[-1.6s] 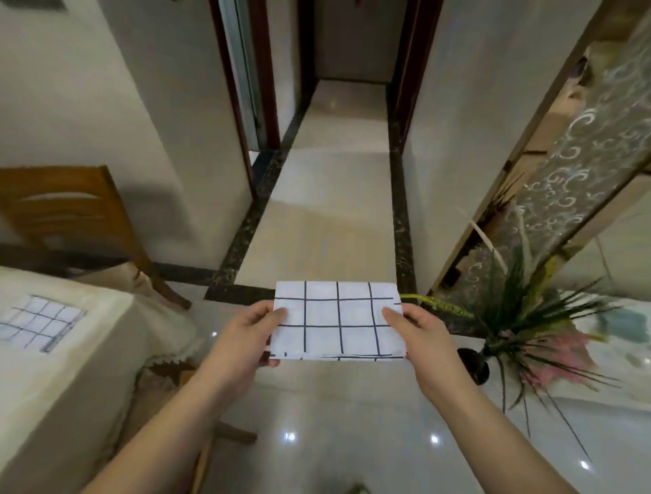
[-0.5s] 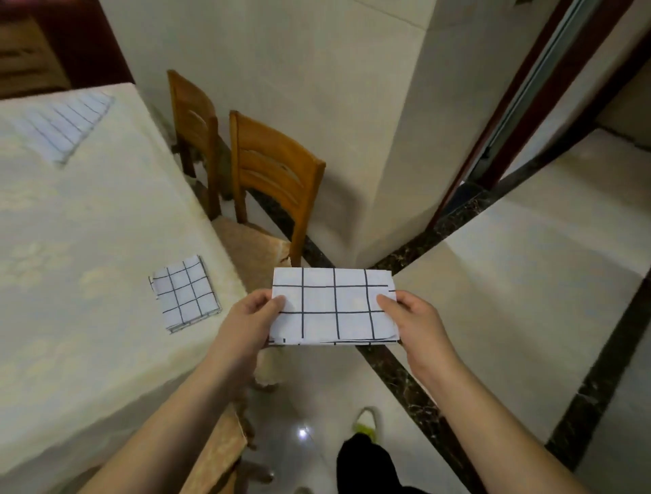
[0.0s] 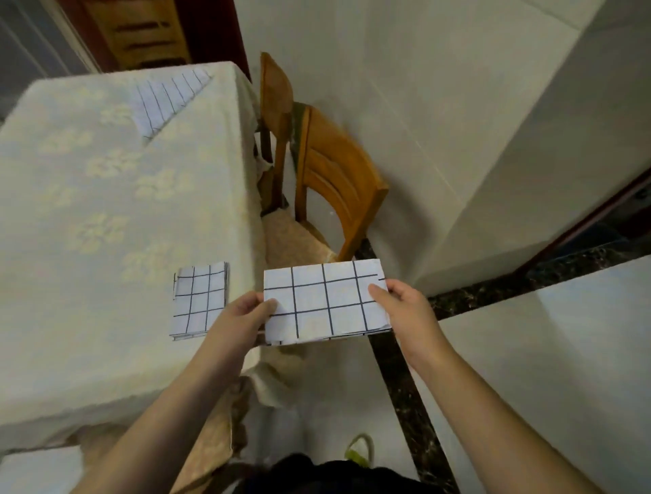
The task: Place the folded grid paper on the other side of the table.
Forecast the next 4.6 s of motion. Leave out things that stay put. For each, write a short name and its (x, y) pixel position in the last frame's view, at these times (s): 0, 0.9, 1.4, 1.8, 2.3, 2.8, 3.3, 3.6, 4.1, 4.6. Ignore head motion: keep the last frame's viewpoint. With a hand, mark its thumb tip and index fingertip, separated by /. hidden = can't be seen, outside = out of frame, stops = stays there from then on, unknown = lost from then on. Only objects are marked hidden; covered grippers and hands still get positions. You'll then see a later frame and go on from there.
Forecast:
white grid paper: (327, 300) (226, 253) (205, 284) (201, 298) (202, 296) (206, 303) (203, 304) (200, 300) stops
left hand: (274, 301)/(281, 306) (187, 276)/(192, 278) (193, 319)/(197, 317) (198, 331)/(188, 336) (186, 327)/(167, 340) (215, 304)/(183, 316) (211, 301)/(177, 310) (169, 302)/(148, 321) (169, 343)/(147, 391) outside
right hand: (370, 286)/(365, 284) (245, 224)/(244, 227) (202, 250)/(212, 251) (192, 265)/(196, 266) (186, 261)/(187, 261) (202, 297)/(181, 291) (204, 297)/(185, 292) (193, 286)/(173, 288) (169, 338)/(151, 345) outside

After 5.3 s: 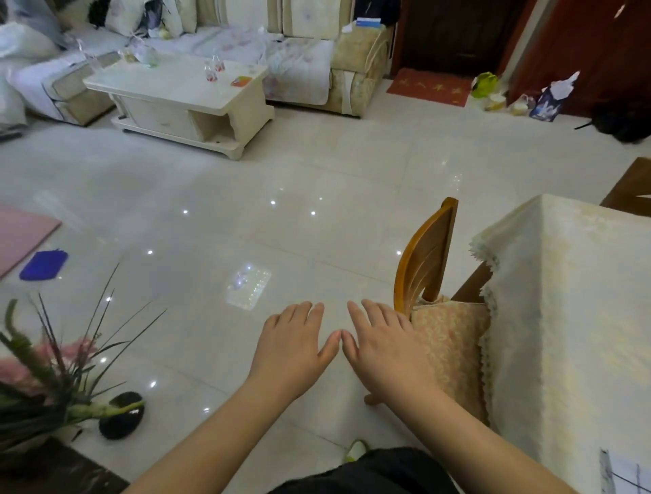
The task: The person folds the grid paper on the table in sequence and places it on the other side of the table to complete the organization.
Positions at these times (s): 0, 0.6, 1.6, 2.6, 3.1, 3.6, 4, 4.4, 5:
left hand: (337, 330)/(319, 304) (281, 216)/(278, 205) (361, 116)/(366, 115) (466, 78)/(467, 83) (540, 70)/(539, 75) (583, 61)/(582, 69) (635, 64)/(634, 73) outside outside
right hand: (341, 326)/(348, 296) (289, 221)/(298, 208) (369, 124)/(382, 129) (470, 83)/(478, 94) (551, 67)/(560, 77) (590, 62)/(596, 74) (640, 68)/(648, 79) outside outside

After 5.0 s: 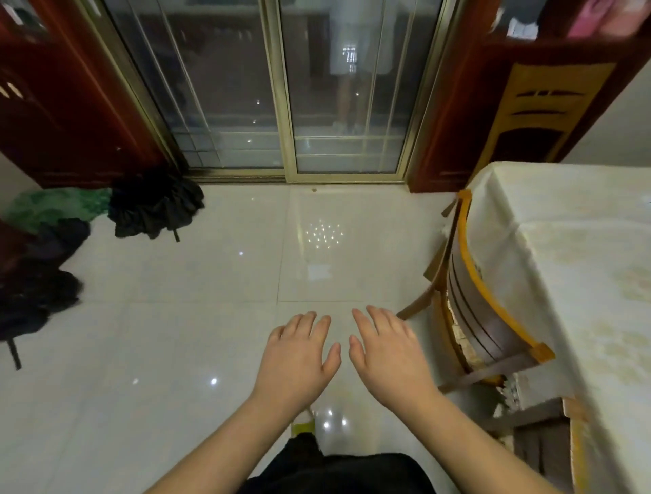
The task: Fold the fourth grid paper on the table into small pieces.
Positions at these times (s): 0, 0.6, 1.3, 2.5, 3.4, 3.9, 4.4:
left hand: (335, 347)/(323, 332) (353, 198)/(352, 193) (413, 121)/(410, 126) (544, 105)/(548, 113) (648, 125)/outside outside (638, 166)/(636, 176)
right hand: (353, 337)/(359, 318) (365, 211)/(372, 211) (425, 129)/(431, 134) (551, 113)/(556, 127) (641, 146)/(649, 161) (648, 196)/outside (643, 195)/outside

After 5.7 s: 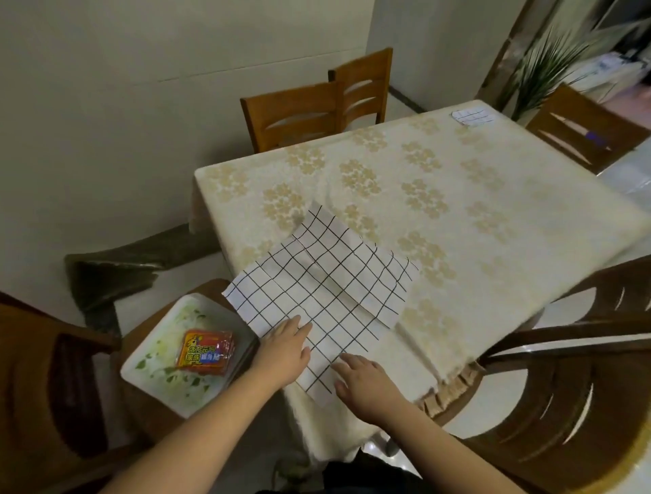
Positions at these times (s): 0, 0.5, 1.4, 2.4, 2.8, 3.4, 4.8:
white grid paper: (323, 295) (325, 293) (323, 303) (344, 289) (362, 299) (351, 304) (358, 302)
left hand: (308, 344)/(310, 317) (317, 326)/(304, 290) (301, 332)/(295, 309) (288, 298)/(287, 296) (302, 303)/(302, 302) (322, 296)/(321, 283) (358, 271)/(366, 265)
right hand: (334, 375)/(331, 359) (367, 284)/(365, 270) (355, 250)/(356, 242) (414, 246)/(416, 249) (436, 262)/(437, 266) (418, 284)/(426, 274) (387, 320)/(387, 323)

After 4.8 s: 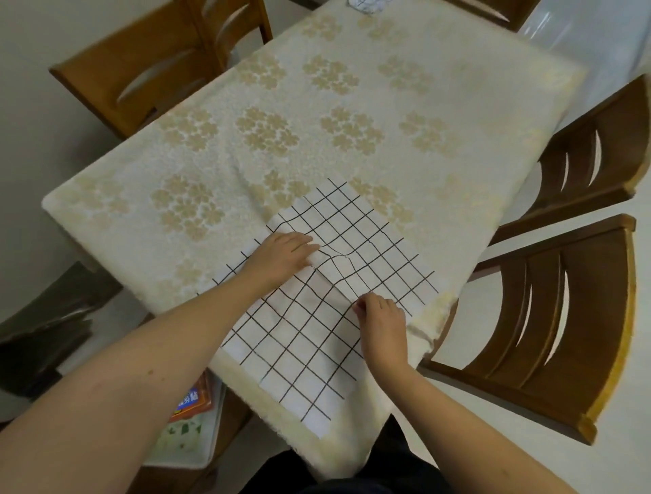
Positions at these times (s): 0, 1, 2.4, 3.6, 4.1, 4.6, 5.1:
white grid paper: (320, 295) (346, 313) (320, 313) (344, 304) (348, 302) (348, 294) (331, 290)
left hand: (308, 260)/(314, 247) (302, 262)/(298, 253) (244, 209)/(247, 204) (331, 327)/(311, 307) (334, 320)/(311, 302) (340, 314)/(318, 293) (284, 298)/(278, 294)
right hand: (359, 307)/(360, 311) (423, 280)/(417, 272) (406, 282)/(405, 295) (353, 260)/(363, 258) (362, 251)/(356, 248) (362, 264)/(359, 257) (350, 245)/(350, 235)

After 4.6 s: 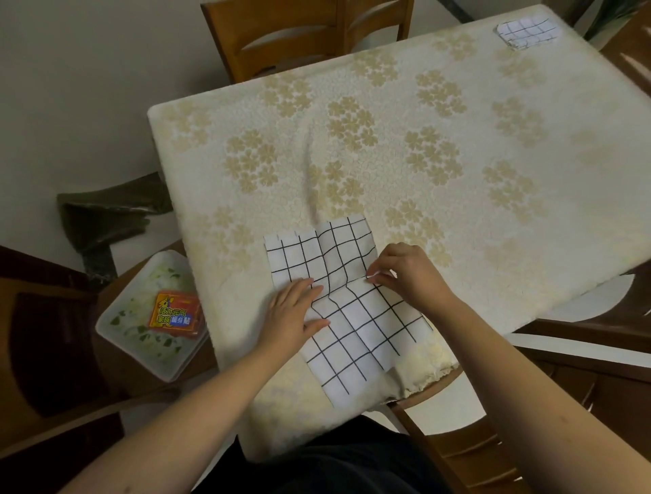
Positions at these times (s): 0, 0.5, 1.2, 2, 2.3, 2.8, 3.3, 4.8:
white grid paper: (343, 303) (324, 290) (278, 304) (287, 333) (303, 342) (303, 343) (300, 347) (318, 426)
left hand: (327, 316)/(319, 288) (282, 276)/(280, 269) (222, 285)/(236, 282) (233, 325)/(243, 313) (270, 374)/(283, 367) (265, 350)/(267, 336) (270, 350)/(263, 344) (267, 392)/(274, 387)
right hand: (369, 282)/(369, 274) (359, 257)/(364, 248) (301, 365)/(297, 363) (299, 365)/(296, 350) (354, 357)/(340, 347) (356, 325)/(348, 310) (317, 314)/(317, 281) (369, 437)/(366, 432)

